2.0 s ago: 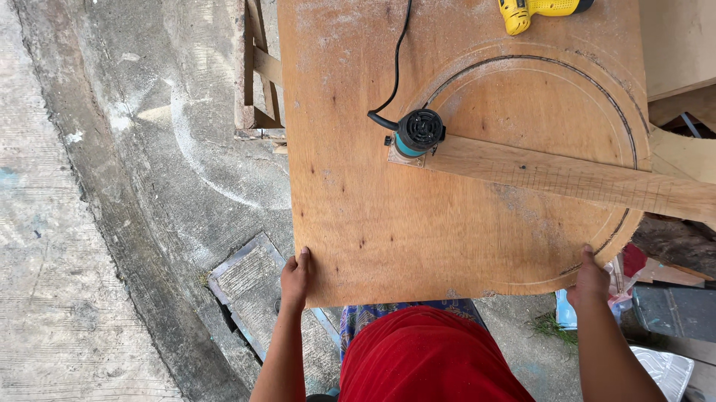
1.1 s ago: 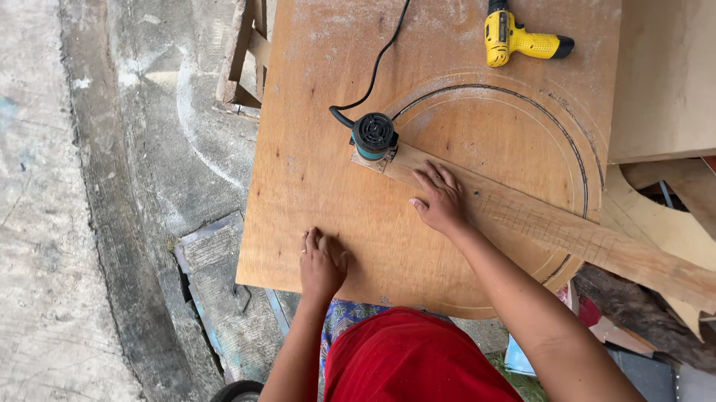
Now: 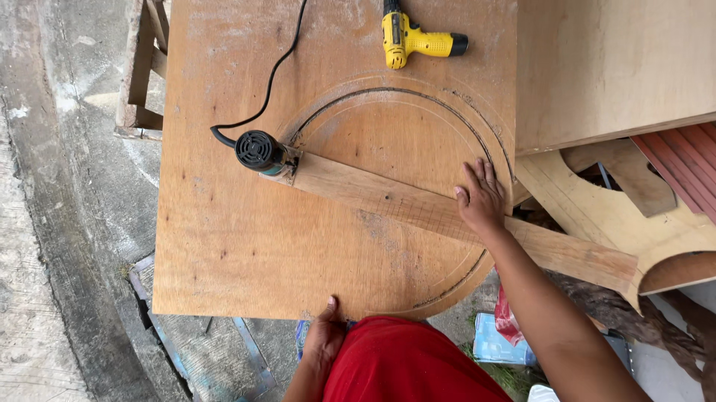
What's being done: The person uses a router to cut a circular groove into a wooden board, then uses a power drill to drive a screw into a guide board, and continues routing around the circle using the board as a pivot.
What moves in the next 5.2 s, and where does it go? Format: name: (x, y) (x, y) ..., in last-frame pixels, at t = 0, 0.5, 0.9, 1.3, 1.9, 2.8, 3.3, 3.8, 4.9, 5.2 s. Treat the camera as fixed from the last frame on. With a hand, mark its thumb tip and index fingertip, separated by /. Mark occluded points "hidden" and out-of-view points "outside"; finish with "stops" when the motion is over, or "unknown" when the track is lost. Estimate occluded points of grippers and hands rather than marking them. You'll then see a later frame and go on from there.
teal and black trim router: (263, 154) (263, 154) (263, 154) (271, 148) (273, 144) (280, 146) (277, 145) stops
long wooden guide board: (447, 216) (447, 216) (447, 216) (447, 216) (447, 216) (447, 216) (427, 201) (439, 206) (467, 215) (468, 214)
left hand: (334, 295)/(349, 290) (312, 290)/(331, 285) (311, 291)/(329, 292) (281, 312)/(280, 318) (290, 158)/(242, 123) (250, 219)/(201, 205) (227, 285)/(227, 290) (232, 281)/(228, 290) stops
right hand: (459, 189)/(466, 163) (416, 185)/(419, 173) (301, 196)/(298, 154) (266, 172)/(272, 134) (279, 157)/(287, 136) (257, 166)/(265, 141) (262, 164)/(268, 137) (264, 165)/(270, 142) (264, 175)/(266, 146) (264, 175)/(267, 146)

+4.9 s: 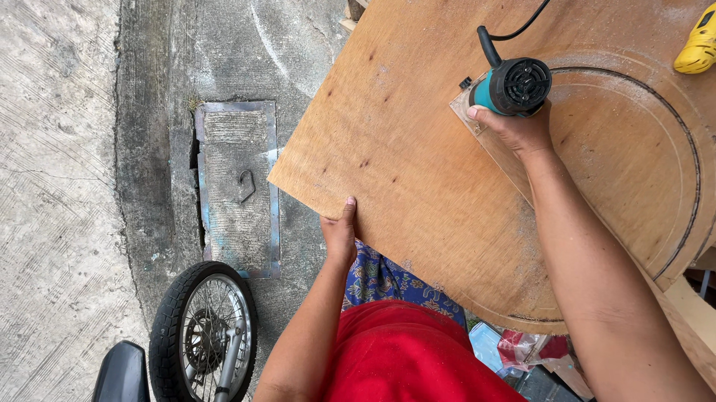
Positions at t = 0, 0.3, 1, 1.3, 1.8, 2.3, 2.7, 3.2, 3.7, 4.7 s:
long wooden guide board: (638, 274) (640, 273) (629, 257) (627, 253) (629, 253) (630, 252) (628, 251) (540, 195) (573, 236) (562, 232)
left hand: (352, 194)/(336, 197) (351, 192)/(335, 197) (352, 193)/(337, 197) (351, 193)/(336, 199) (351, 194)/(336, 199) (352, 194)/(337, 198) (352, 194)/(337, 197) (354, 199)/(339, 208) (392, 247)/(395, 232) (398, 244)/(399, 235)

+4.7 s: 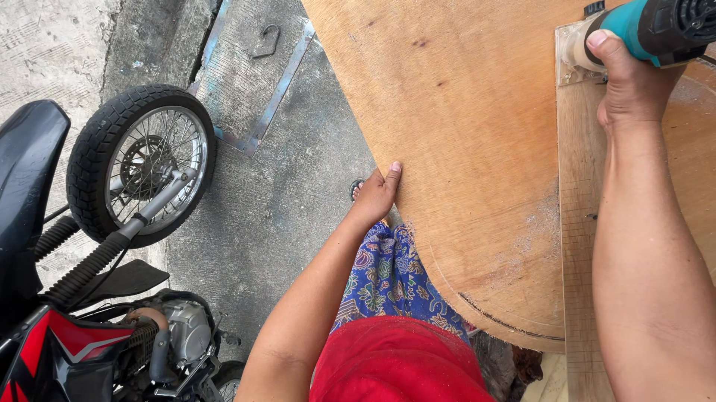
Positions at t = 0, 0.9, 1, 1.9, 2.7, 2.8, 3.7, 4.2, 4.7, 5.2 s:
teal and black trim router: (643, 31) (648, 35) (652, 30) (640, 16) (630, 41) (630, 40) (652, 16) (644, 19) stops
long wooden guide board: (578, 240) (581, 246) (583, 246) (626, 257) (632, 272) (632, 273) (632, 281) (628, 281) stops
left hand: (398, 163)/(402, 160) (427, 164)/(395, 163) (512, 112)/(482, 91) (643, 64)/(655, 11) (653, 71)/(638, 40) (654, 69)/(641, 41) (663, 61)/(673, 16) (656, 62)/(666, 8) (647, 62)/(656, 16) (645, 61)/(654, 19)
right hand: (596, 36)/(647, 13) (587, 38)/(631, 21) (586, 36)/(633, 17) (567, 123)/(624, 98) (565, 142)/(612, 124) (564, 141)/(612, 124) (562, 161)/(595, 138) (560, 160)/(597, 137) (562, 159)/(593, 140) (561, 160)/(591, 140)

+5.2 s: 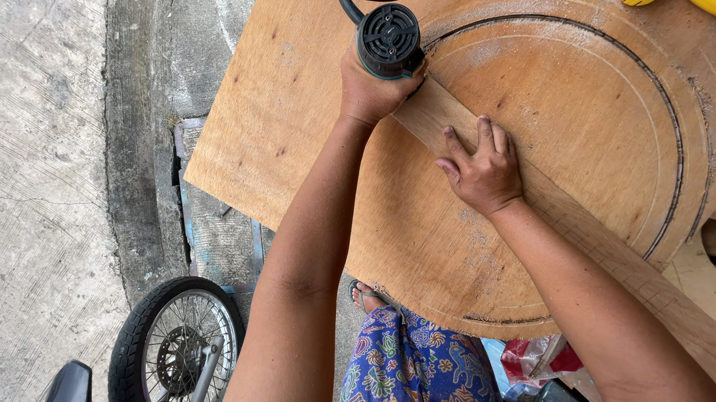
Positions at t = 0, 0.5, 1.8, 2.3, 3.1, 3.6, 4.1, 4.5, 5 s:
left hand: (422, 61)/(401, 37) (423, 63)/(397, 29) (420, 64)/(395, 32) (421, 65)/(396, 33) (419, 67)/(398, 37) (418, 66)/(392, 39) (417, 69)/(395, 47) (419, 67)/(394, 45) (416, 69)/(388, 46)

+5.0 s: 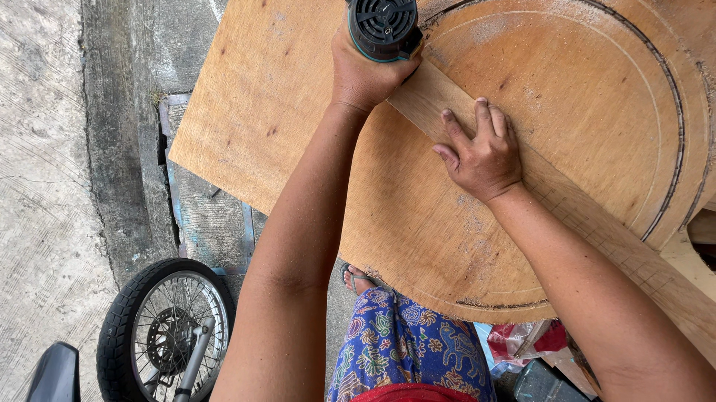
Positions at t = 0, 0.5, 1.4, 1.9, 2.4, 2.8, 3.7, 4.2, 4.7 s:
long wooden guide board: (563, 201) (562, 201) (595, 231) (612, 244) (613, 245) (614, 242) (607, 237) stops
left hand: (418, 44)/(390, 18) (418, 45)/(389, 19) (418, 41)/(379, 7) (415, 54)/(383, 23) stops
right hand: (434, 143)/(445, 112) (434, 143)/(445, 111) (475, 177)/(517, 135) (479, 176)/(498, 135) stops

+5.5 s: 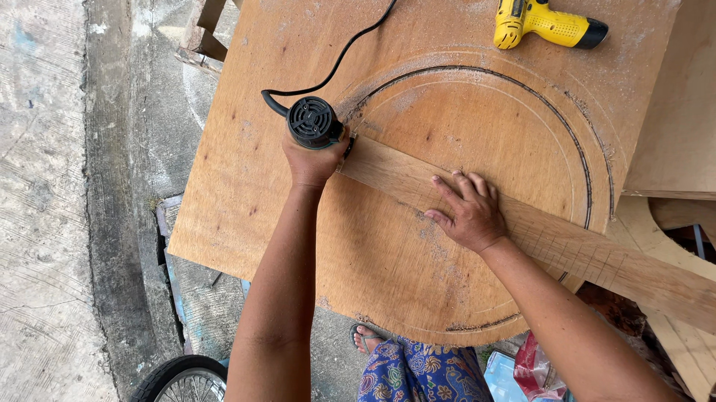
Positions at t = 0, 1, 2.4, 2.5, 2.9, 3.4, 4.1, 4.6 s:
teal and black trim router: (314, 124) (312, 126) (310, 130) (310, 131) (309, 131) (308, 132) stops
left hand: (352, 134)/(321, 121) (348, 135)/(319, 123) (345, 137)/(315, 125) (345, 138)/(316, 126) (345, 138)/(315, 128) (344, 140)/(315, 128) (340, 142)/(313, 131) (339, 144)/(313, 133)

